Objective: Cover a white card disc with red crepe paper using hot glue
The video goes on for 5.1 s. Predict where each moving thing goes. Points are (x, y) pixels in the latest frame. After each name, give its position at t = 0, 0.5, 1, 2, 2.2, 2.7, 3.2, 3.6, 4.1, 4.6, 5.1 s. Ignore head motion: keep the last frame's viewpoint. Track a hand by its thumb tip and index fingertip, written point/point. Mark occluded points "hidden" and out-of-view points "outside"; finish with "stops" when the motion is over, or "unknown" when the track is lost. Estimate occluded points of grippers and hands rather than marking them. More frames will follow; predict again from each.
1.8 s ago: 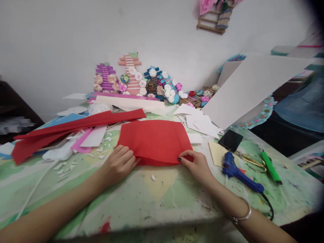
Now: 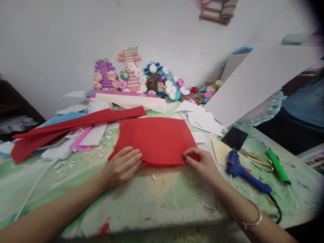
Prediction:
left hand: (140, 162)/(140, 165) (141, 165)/(143, 168) (139, 169)/(146, 168) (141, 167)/(149, 165) (142, 168)/(148, 165) (152, 163)/(156, 143) (163, 145)/(157, 131) (162, 141)/(160, 139) (128, 127)/(122, 137) (127, 126)/(124, 134) (132, 133)/(128, 132)
right hand: (186, 158)/(183, 156) (186, 159)/(183, 158) (187, 161)/(180, 159) (185, 161)/(183, 154) (185, 161)/(185, 155) (184, 161)/(186, 154) (185, 160)/(186, 154) (189, 152)/(191, 149) (188, 123)/(191, 128) (188, 123)/(187, 127) (187, 124)/(187, 122)

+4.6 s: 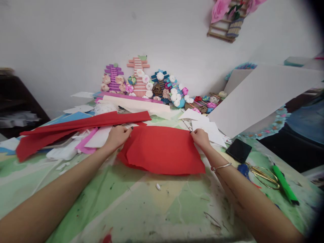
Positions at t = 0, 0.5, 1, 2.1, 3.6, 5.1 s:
left hand: (133, 130)/(130, 139) (138, 138)/(134, 136) (136, 132)/(132, 140) (132, 132)/(128, 126) (166, 145)/(164, 134) (165, 139)/(165, 130)
right hand: (193, 132)/(192, 135) (192, 132)/(191, 130) (192, 133)/(191, 130) (163, 140)/(168, 130) (166, 145)/(168, 133) (163, 137)/(165, 131)

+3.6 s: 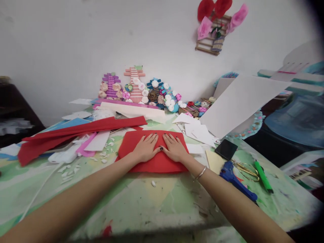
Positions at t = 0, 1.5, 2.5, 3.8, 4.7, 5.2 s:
left hand: (160, 146)/(159, 137) (159, 142)/(160, 133) (153, 152)/(152, 141) (156, 171)/(157, 168) (157, 165)/(157, 168) (157, 167)/(157, 169)
right hand: (161, 146)/(163, 136) (157, 139)/(160, 134) (174, 160)/(170, 149) (174, 168)/(171, 173) (200, 156)/(198, 151) (237, 185)/(245, 183)

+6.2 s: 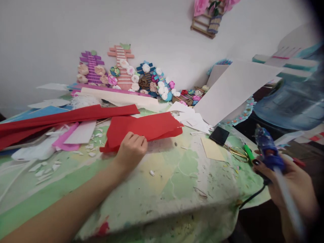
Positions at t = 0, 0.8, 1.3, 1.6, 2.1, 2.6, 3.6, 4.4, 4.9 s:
red crepe paper folded over a card disc: (143, 130) (132, 132) (134, 130) (133, 130) (135, 130) stops
blue hot glue gun: (212, 155) (176, 136) (169, 144) (165, 145) (165, 145) (170, 142) (168, 143) (185, 139) (193, 131)

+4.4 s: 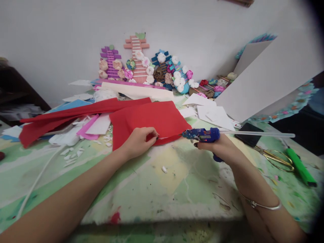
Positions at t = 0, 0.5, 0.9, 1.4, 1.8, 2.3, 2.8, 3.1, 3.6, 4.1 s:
blue hot glue gun: (206, 136) (216, 127) (209, 136) (212, 130) stops
left hand: (156, 138)/(158, 139) (155, 138)/(156, 140) (155, 137)/(155, 139) (153, 134)/(153, 136) (154, 135)/(154, 137) (155, 136)/(155, 138) (156, 135)/(157, 138) (155, 136)/(155, 139) (154, 140)/(157, 143) (157, 144)/(159, 148)
right hand: (197, 144)/(197, 142) (205, 133)/(212, 132) (215, 143)/(215, 137) (187, 132)/(186, 122) (188, 130)/(183, 120) (185, 130)/(183, 121) (183, 132)/(178, 120) (182, 131)/(179, 120) (183, 131)/(179, 130) (184, 133)/(179, 132)

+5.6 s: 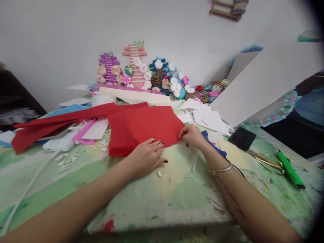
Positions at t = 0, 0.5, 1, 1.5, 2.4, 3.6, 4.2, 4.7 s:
red crepe paper folded over a card disc: (146, 127) (145, 127) (147, 128) (145, 130) (155, 134) (150, 130) stops
left hand: (166, 160)/(165, 151) (164, 157)/(163, 146) (161, 154)/(160, 152) (107, 127)/(117, 113) (141, 157)/(155, 134) (146, 138)/(153, 137) (148, 137)/(154, 138) (148, 140)/(154, 138)
right hand: (186, 138)/(178, 138) (190, 132)/(181, 130) (174, 146)/(167, 149) (164, 146)/(157, 136) (185, 137)/(184, 140) (170, 144)/(163, 144) (167, 146)/(161, 145) (165, 144)/(167, 149)

